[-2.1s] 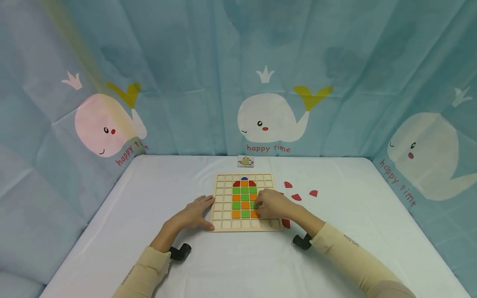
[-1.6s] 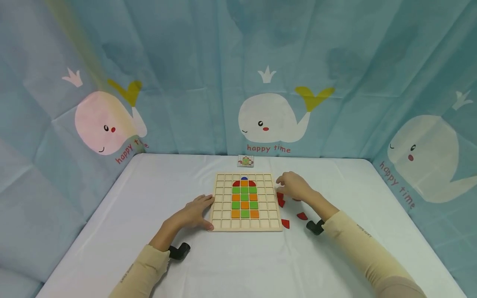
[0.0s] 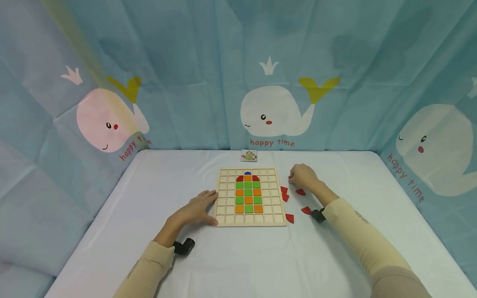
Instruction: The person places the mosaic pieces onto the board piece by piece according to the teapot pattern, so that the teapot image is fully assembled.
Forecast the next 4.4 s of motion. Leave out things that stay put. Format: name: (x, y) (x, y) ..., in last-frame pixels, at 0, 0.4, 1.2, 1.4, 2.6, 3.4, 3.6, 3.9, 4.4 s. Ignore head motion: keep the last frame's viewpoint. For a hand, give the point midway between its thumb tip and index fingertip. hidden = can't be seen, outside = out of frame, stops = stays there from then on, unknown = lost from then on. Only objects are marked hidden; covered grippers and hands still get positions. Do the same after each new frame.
red quarter-circle mosaic piece: (290, 178) (290, 178) (278, 175) (271, 176) (224, 191) stops
right hand: (287, 183) (287, 183) (273, 179) (265, 179) (217, 195) (216, 197) (218, 194) (233, 189) (270, 187)

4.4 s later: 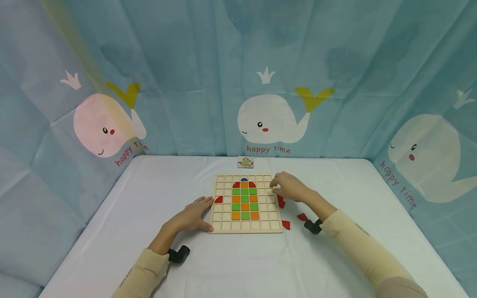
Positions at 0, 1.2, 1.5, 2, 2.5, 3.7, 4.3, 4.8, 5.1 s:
red quarter-circle mosaic piece: (297, 200) (299, 198) (302, 199) (301, 197) (301, 197) (298, 195) (281, 192) (264, 190) (253, 190)
right hand: (267, 192) (294, 201) (298, 201) (299, 199) (296, 202) (292, 201) (275, 196) (256, 194) (246, 193)

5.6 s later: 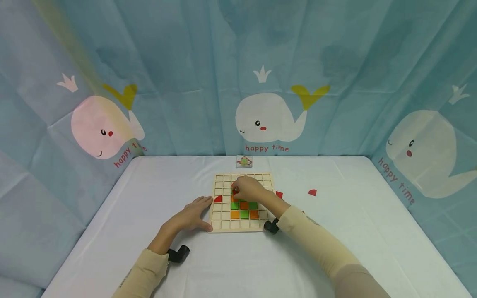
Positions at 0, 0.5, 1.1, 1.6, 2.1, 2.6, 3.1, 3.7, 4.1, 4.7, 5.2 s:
red quarter-circle mosaic piece: (236, 191) (226, 196) stops
red quarter-circle mosaic piece: (279, 195) (279, 195) (279, 195) (279, 195) (279, 195) (279, 195) (279, 195) (282, 193) (282, 193) (281, 192) (265, 190)
right hand: (228, 196) (220, 200) (219, 201) (225, 193) (247, 184) (269, 191) (275, 196) (278, 196) (279, 197) (277, 194) (259, 193)

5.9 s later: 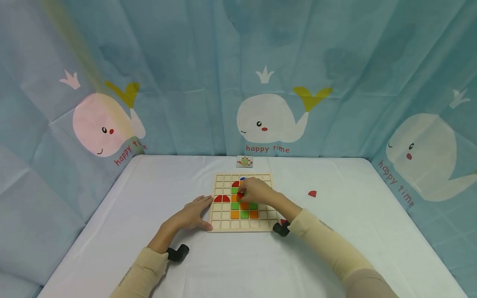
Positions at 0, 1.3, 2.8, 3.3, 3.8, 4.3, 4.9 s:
red quarter-circle mosaic piece: (240, 195) (226, 205) stops
right hand: (235, 199) (221, 209) (292, 191) (308, 195) stops

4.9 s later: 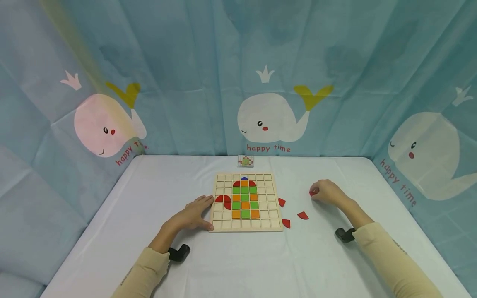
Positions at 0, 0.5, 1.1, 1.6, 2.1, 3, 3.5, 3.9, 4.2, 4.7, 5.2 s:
red quarter-circle mosaic piece: (313, 192) (300, 188) (277, 184) (265, 184) (260, 188) stops
right hand: (308, 197) (294, 193) (271, 187) (259, 189) (254, 191) (261, 188) (276, 202) (278, 204) (279, 204) (283, 204) (284, 205)

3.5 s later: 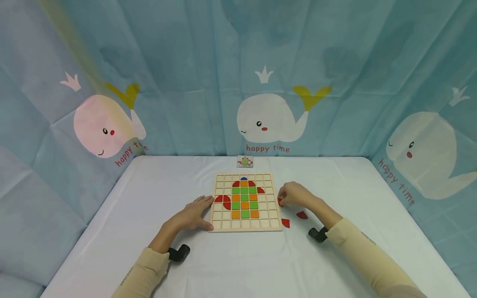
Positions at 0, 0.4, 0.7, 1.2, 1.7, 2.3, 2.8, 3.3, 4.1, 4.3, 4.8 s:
red quarter-circle mosaic piece: (280, 201) (281, 201) (283, 201) (287, 202) (287, 201) (288, 200) (287, 199) (283, 197) (273, 194) stops
right hand: (275, 202) (277, 204) (279, 204) (283, 204) (284, 205) (284, 204) (283, 203) (278, 200) (267, 198) stops

